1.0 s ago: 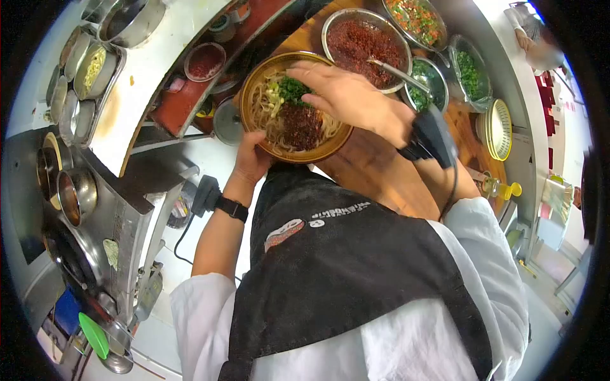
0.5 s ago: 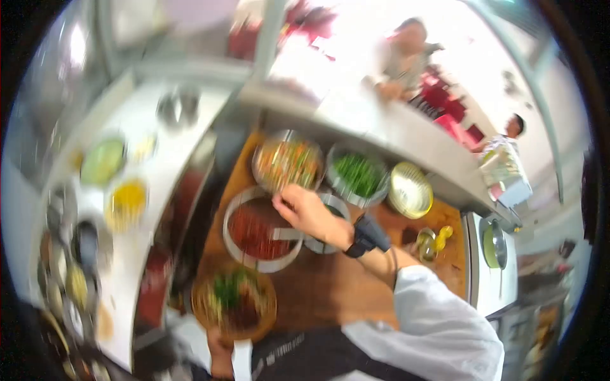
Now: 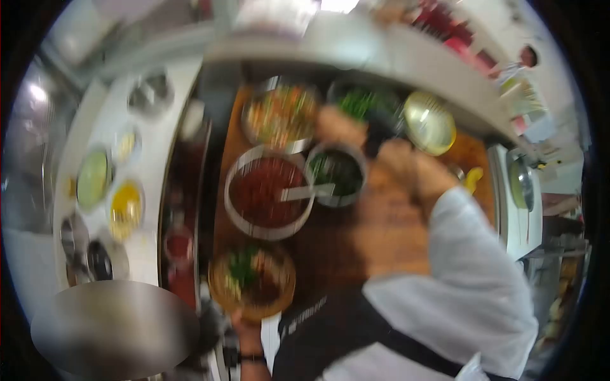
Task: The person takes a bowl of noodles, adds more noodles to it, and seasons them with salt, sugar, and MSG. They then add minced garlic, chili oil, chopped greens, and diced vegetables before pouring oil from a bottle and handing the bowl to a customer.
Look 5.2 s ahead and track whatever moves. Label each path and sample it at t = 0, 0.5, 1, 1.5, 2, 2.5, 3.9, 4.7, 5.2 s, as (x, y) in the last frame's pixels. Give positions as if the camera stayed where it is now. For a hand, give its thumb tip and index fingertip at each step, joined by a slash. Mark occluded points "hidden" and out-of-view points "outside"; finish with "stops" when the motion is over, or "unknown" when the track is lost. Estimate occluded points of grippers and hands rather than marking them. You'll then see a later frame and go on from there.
brown bowl of noodles: (252, 279) (252, 279) (252, 280) (255, 289) (262, 212) (261, 221) (374, 271) (389, 259) (387, 261)
metal vegetable serving ladle: hidden (311, 108) (291, 130) (281, 125) (304, 106) (306, 103) (274, 121) (274, 121) hidden
oil bottle with yellow flip cap: (464, 181) (464, 181) (464, 181) (464, 181) (464, 181) (464, 181) (464, 181) (451, 230) (469, 241)
left hand: (242, 311)/(239, 292) (243, 314)/(240, 293) (242, 314)/(240, 293) (246, 330)/(236, 305) (243, 254)/(232, 220) (245, 253)/(240, 215) (340, 292)/(346, 264) (362, 279)/(363, 257) (363, 279)/(354, 253)
right hand: (319, 134)/(318, 134) (331, 122)/(327, 119) (302, 132)/(302, 135) (317, 129)/(309, 133) (359, 132)/(349, 133) (387, 183)/(376, 157) (449, 237)/(454, 229) (436, 241)/(428, 236) (448, 251)/(442, 245)

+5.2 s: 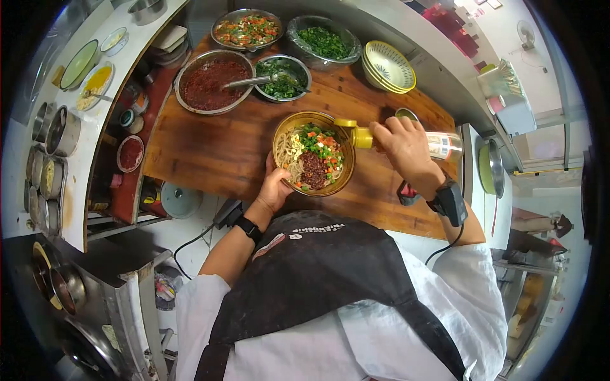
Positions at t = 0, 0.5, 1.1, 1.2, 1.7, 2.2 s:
brown bowl of noodles: (314, 153) (318, 151) (431, 3) outside outside (406, 1)
oil bottle with yellow flip cap: (412, 143) (383, 143) (406, 127) (401, 126) (389, 123) (391, 123)
left hand: (285, 173)/(283, 149) (286, 171)/(290, 148) outside outside outside (358, 79)/(359, 79)
right hand: (383, 141)/(374, 130) (380, 156)/(385, 131) (406, 126)/(420, 116) (404, 126)/(417, 116) (397, 125)/(411, 109) (429, 181)/(428, 175)

